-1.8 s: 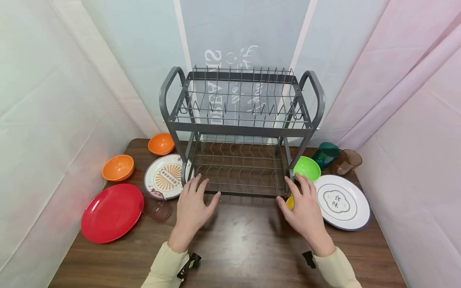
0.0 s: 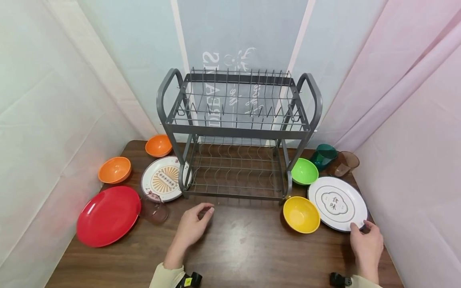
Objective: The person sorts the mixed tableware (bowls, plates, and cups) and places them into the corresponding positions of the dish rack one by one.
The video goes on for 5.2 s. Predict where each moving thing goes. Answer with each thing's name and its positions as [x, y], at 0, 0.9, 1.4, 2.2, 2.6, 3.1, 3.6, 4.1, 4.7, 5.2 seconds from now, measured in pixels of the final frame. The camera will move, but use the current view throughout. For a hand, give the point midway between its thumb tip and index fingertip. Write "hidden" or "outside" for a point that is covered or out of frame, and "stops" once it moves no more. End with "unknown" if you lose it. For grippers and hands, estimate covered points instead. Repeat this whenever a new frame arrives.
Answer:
white plate with blue rim and black characters: [337, 204] [338, 206] [342, 209] [353, 209] [360, 206] [352, 208] [332, 211] [303, 212] [277, 213] [261, 218]
left hand: [216, 209] [216, 218] [208, 215] [206, 211] [208, 213] [209, 213] [211, 213] [215, 214] [232, 218] [233, 217]
right hand: [370, 225] [370, 230] [378, 232] [390, 232] [398, 231] [396, 229] [375, 219] [344, 210] [314, 207] [294, 210]

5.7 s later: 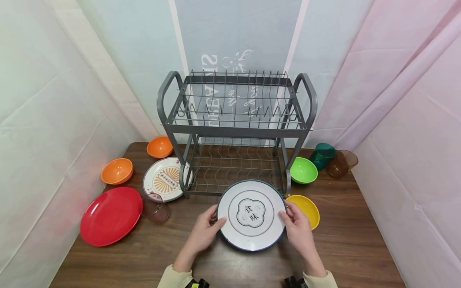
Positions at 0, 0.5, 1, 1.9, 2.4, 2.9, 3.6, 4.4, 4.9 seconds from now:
white plate with blue rim and black characters: [251, 215] [241, 209] [233, 205] [219, 176] [188, 134] [160, 89] [163, 54] [179, 70] [178, 71]
left hand: [228, 213] [218, 204] [215, 198] [201, 173] [157, 138] [128, 105] [142, 56] [164, 64] [165, 69]
right hand: [285, 208] [273, 204] [263, 200] [256, 195] [255, 203] [257, 210] [264, 212] [267, 213] [269, 214]

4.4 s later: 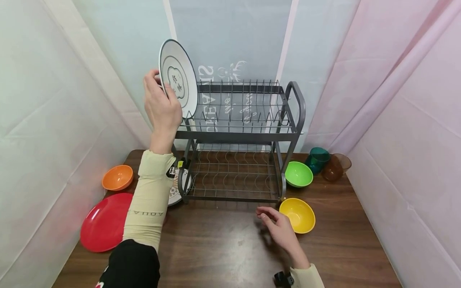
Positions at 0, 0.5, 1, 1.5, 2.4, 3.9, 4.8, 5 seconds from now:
left hand: [164, 73] [165, 78] [162, 107] [156, 150] [178, 189] [97, 230] [85, 243] [85, 243]
right hand: [263, 214] [265, 215] [269, 213] [274, 206] [271, 214] [273, 224] stops

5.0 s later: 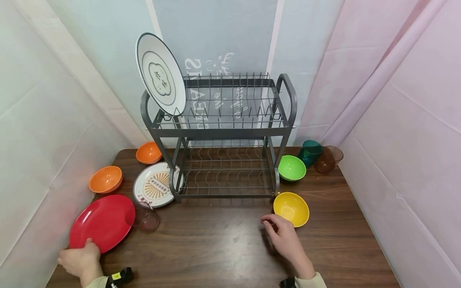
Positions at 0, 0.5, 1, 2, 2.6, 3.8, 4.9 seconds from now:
red plate: [102, 224] [98, 223] [81, 220] [107, 206] [151, 216] [226, 217] [241, 205]
left hand: [74, 249] [64, 245] [44, 243] [68, 208] [124, 199] [203, 202] [218, 215]
right hand: [267, 224] [265, 224] [265, 226] [270, 217] [270, 218] [252, 222] [272, 201]

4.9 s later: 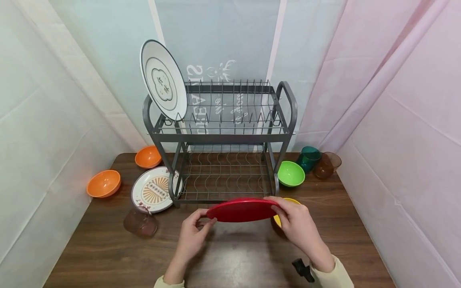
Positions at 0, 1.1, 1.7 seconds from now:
red plate: [242, 210] [245, 164] [216, 90]
left hand: [217, 220] [205, 221] [197, 219]
right hand: [272, 206] [277, 143] [241, 60]

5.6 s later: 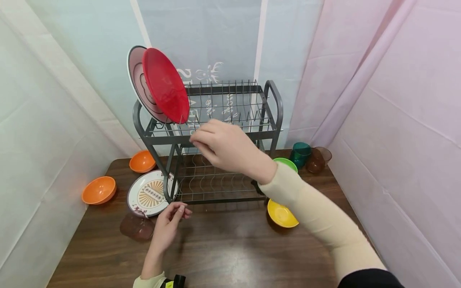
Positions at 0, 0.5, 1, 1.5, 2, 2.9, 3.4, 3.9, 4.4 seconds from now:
white plate with orange sunburst pattern: [151, 194] [151, 194] [151, 194] [151, 194] [151, 194] [152, 193] [146, 193] [136, 187] [124, 179]
left hand: [186, 208] [151, 194] [121, 191] [121, 199] [123, 203] [132, 205] [123, 207] [111, 203] [92, 191]
right hand: [195, 143] [242, 183] [268, 196] [280, 202] [283, 204] [268, 213] stops

